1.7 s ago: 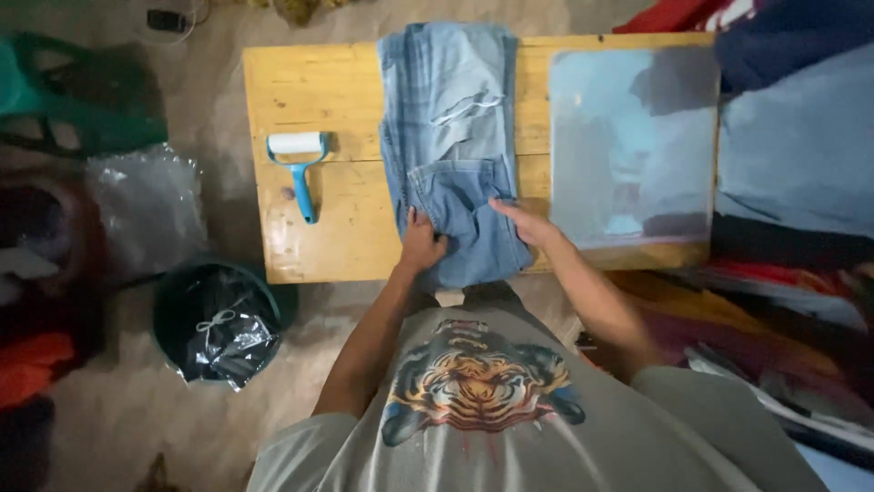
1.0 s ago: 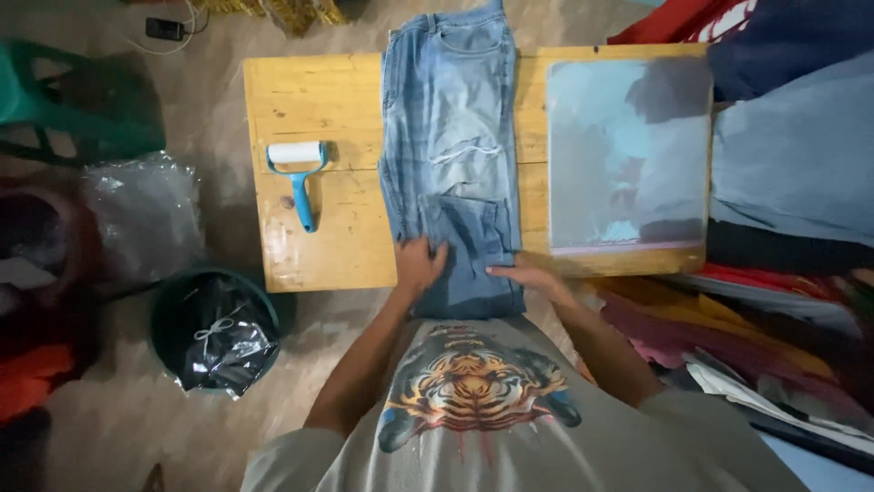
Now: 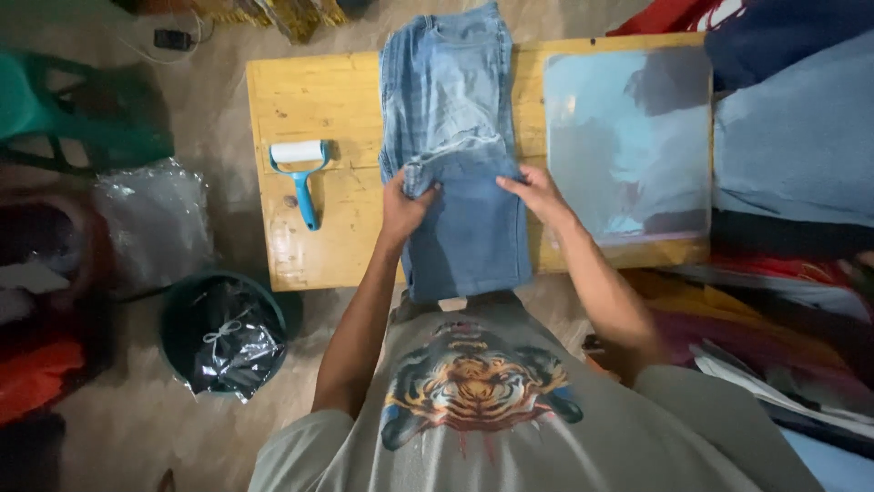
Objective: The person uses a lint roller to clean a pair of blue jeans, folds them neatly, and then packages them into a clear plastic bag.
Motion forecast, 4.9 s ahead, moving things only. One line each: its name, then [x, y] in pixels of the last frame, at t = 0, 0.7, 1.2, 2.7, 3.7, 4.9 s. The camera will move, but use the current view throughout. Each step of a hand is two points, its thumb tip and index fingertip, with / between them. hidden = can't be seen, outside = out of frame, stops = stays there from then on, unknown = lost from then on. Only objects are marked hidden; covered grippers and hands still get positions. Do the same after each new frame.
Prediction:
blue ripped jeans: [455, 154] [451, 124] [453, 131] [456, 170] [453, 159] [446, 145]
left hand: [440, 189]/[425, 180] [433, 155]/[396, 136] [432, 205]/[411, 210] [424, 106]/[404, 111] [418, 173]/[389, 155] [443, 266]/[448, 230]
right hand: [496, 184]/[500, 180] [493, 143]/[517, 120] [496, 213]/[510, 205] [489, 105]/[502, 98] [487, 159]/[509, 133] [498, 215]/[504, 196]

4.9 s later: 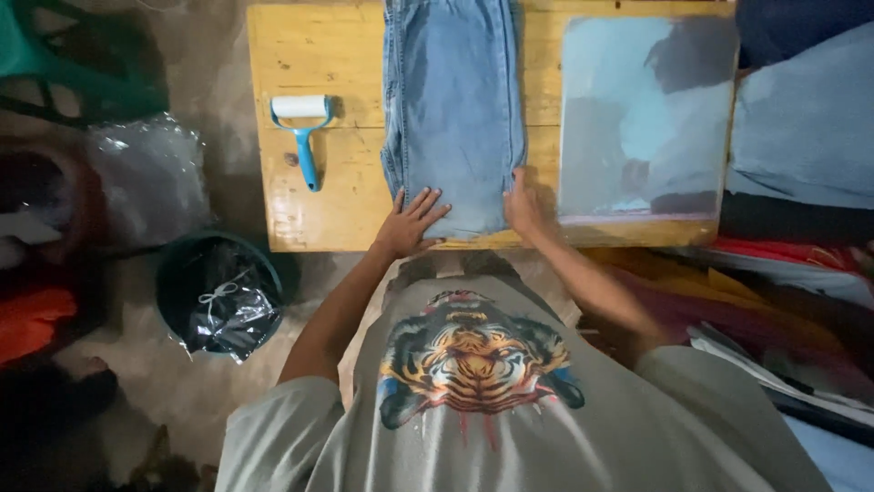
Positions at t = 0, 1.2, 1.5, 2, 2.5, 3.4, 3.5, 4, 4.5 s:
blue ripped jeans: [452, 116] [452, 107] [453, 166] [465, 141] [465, 97] [456, 71] [453, 71] [449, 84] [409, 105]
left hand: [443, 242]/[450, 206] [420, 210]/[411, 206] [436, 200]/[436, 192] [409, 184]/[418, 134] [398, 51]/[395, 39] [431, 90]/[422, 56] [418, 85]/[408, 52] [369, 187]/[364, 172] [358, 149]/[397, 152]
right hand: [502, 192]/[508, 173] [497, 192]/[515, 220] [504, 227]/[484, 218] [524, 139]/[512, 126] [512, 28]/[514, 15] [470, 82]/[473, 48] [455, 105]/[465, 59] [446, 148]/[429, 121] [467, 63]/[464, 69]

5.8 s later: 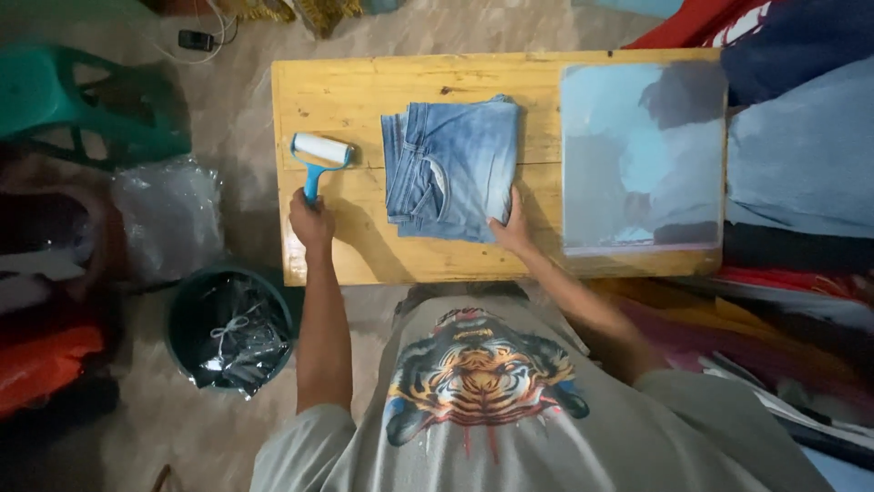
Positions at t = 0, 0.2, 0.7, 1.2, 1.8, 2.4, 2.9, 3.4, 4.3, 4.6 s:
blue ripped jeans: [452, 169] [459, 175] [459, 175] [459, 175] [459, 175] [459, 175] [457, 178] [431, 179] stops
blue-handled lint roller: [315, 168] [395, 166] [376, 195] [438, 196] [431, 217] [459, 134] [329, 157] [317, 170] [325, 170] [325, 170]
left hand: [318, 197]/[307, 190] [371, 200]/[370, 169] [350, 212]/[362, 191] [414, 206]/[427, 188] [409, 225]/[423, 208] [441, 143]/[446, 122] [330, 179]/[315, 171] [330, 196]/[315, 193] [612, 237]/[626, 215] [620, 239]/[627, 223]
right hand: [487, 218]/[514, 184] [489, 218]/[512, 187] [491, 222]/[514, 192] [494, 229]/[514, 194] [494, 227]/[517, 193] [497, 236]/[522, 202] [495, 188]/[519, 161] [467, 188]/[494, 155] [634, 238]/[637, 226] [644, 234]/[642, 231]

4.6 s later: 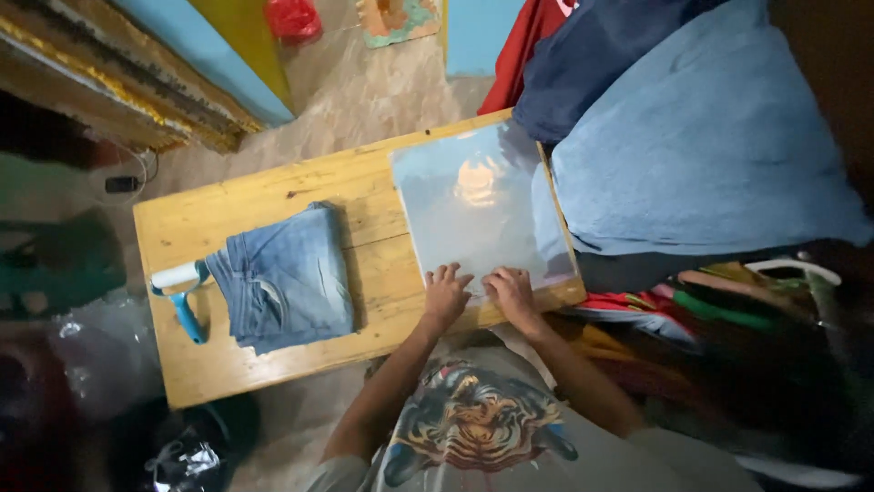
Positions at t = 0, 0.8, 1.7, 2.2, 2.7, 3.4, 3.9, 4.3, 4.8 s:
blue ripped jeans: [284, 280] [284, 280] [284, 280] [292, 277] [296, 281] [303, 313] [296, 330] stops
clear plastic bag: [475, 212] [481, 211] [485, 212] [458, 218] [442, 243] [288, 184] [311, 209] [302, 208] [289, 216]
left hand: [468, 295]/[471, 278] [467, 274]/[468, 271] [471, 282]/[466, 246] [287, 253]/[257, 226] [298, 257]/[276, 228] [265, 294]/[242, 292] [247, 326]/[251, 302] [263, 298]/[271, 281] [263, 293]/[223, 271]
right hand: [484, 287]/[482, 284] [487, 275]/[489, 274] [501, 257]/[501, 255] [478, 244]/[475, 236] [450, 278]/[455, 273] [302, 204]/[297, 196] [303, 245]/[304, 239] [288, 255]/[286, 247] [281, 262]/[280, 254]

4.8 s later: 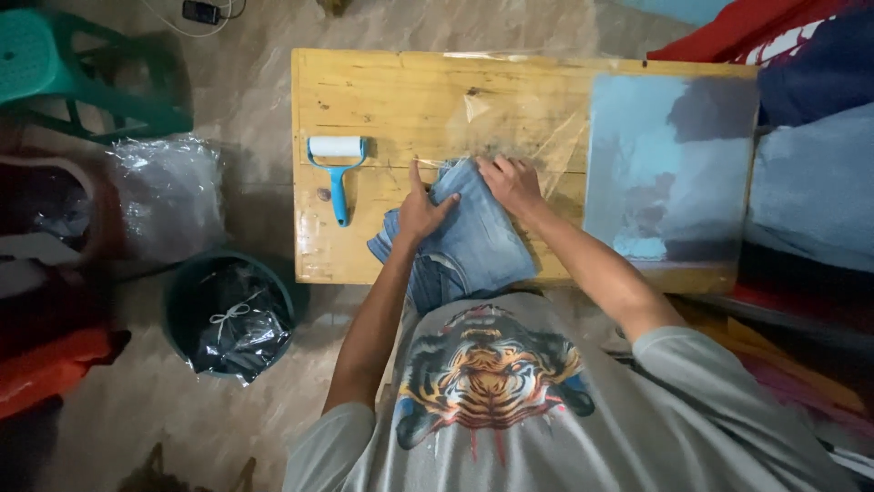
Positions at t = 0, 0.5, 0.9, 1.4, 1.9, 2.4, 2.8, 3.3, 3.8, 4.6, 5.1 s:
blue ripped jeans: [457, 238] [453, 239] [455, 237] [454, 233] [458, 230] [463, 219] [461, 230] [459, 228] [467, 223] [460, 222] [467, 220]
clear plastic bag: [508, 120] [501, 119] [507, 125] [506, 127] [484, 127] [475, 113] [474, 110] [473, 120] [460, 105] [460, 118] [475, 117]
left hand: [457, 197]/[413, 159] [443, 189]/[391, 151] [444, 192]/[425, 174] [440, 175]/[435, 174] [443, 198]/[423, 188] [440, 172]/[425, 168] [430, 170]/[401, 165] [412, 191]/[400, 185] [438, 180]/[395, 157] [422, 190]/[385, 183] [419, 190]/[399, 185]
right hand: [480, 168]/[479, 159] [492, 197]/[478, 191] [499, 203]/[504, 192] [516, 216]/[512, 208] [530, 213]/[523, 205] [529, 190]/[525, 188] [526, 186]/[525, 181] [516, 195]/[522, 187] [517, 179]/[521, 179] [534, 181]/[527, 168] [544, 191]/[542, 182]

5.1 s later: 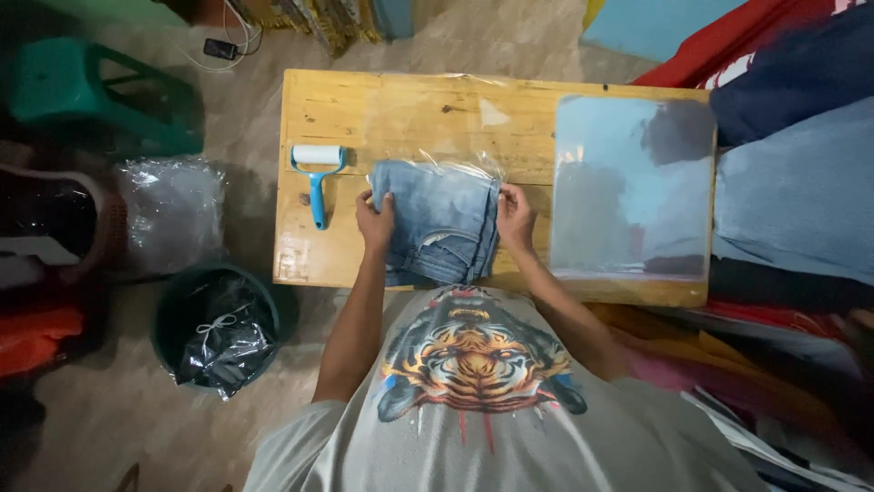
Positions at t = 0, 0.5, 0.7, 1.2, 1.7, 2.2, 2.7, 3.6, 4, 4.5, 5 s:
blue ripped jeans: [434, 224] [429, 224] [429, 224] [431, 221] [433, 222] [456, 226] [463, 227] [462, 228] [464, 227] stops
clear plastic bag: [440, 127] [439, 129] [442, 131] [439, 122] [435, 119] [446, 124] [442, 117] [465, 134] [461, 152] [458, 144] [473, 150]
left hand: [389, 194]/[371, 191] [490, 246]/[485, 196] [494, 230]/[486, 190] [489, 217]/[482, 204] [384, 172]/[366, 174] [403, 201]/[401, 203] [402, 189]/[405, 203] [432, 196]/[412, 196] [427, 222]/[415, 230] [426, 179]/[419, 185] [418, 189]/[430, 209]
right hand: [503, 195]/[502, 186] [502, 186]/[500, 186] [504, 193]/[500, 191] [520, 178]/[514, 188] [476, 190]/[488, 196] [490, 175]/[506, 186] [519, 182]/[515, 188] [528, 183]/[529, 183] [522, 215]/[525, 213] [491, 194]/[507, 193] [531, 196]/[541, 215]

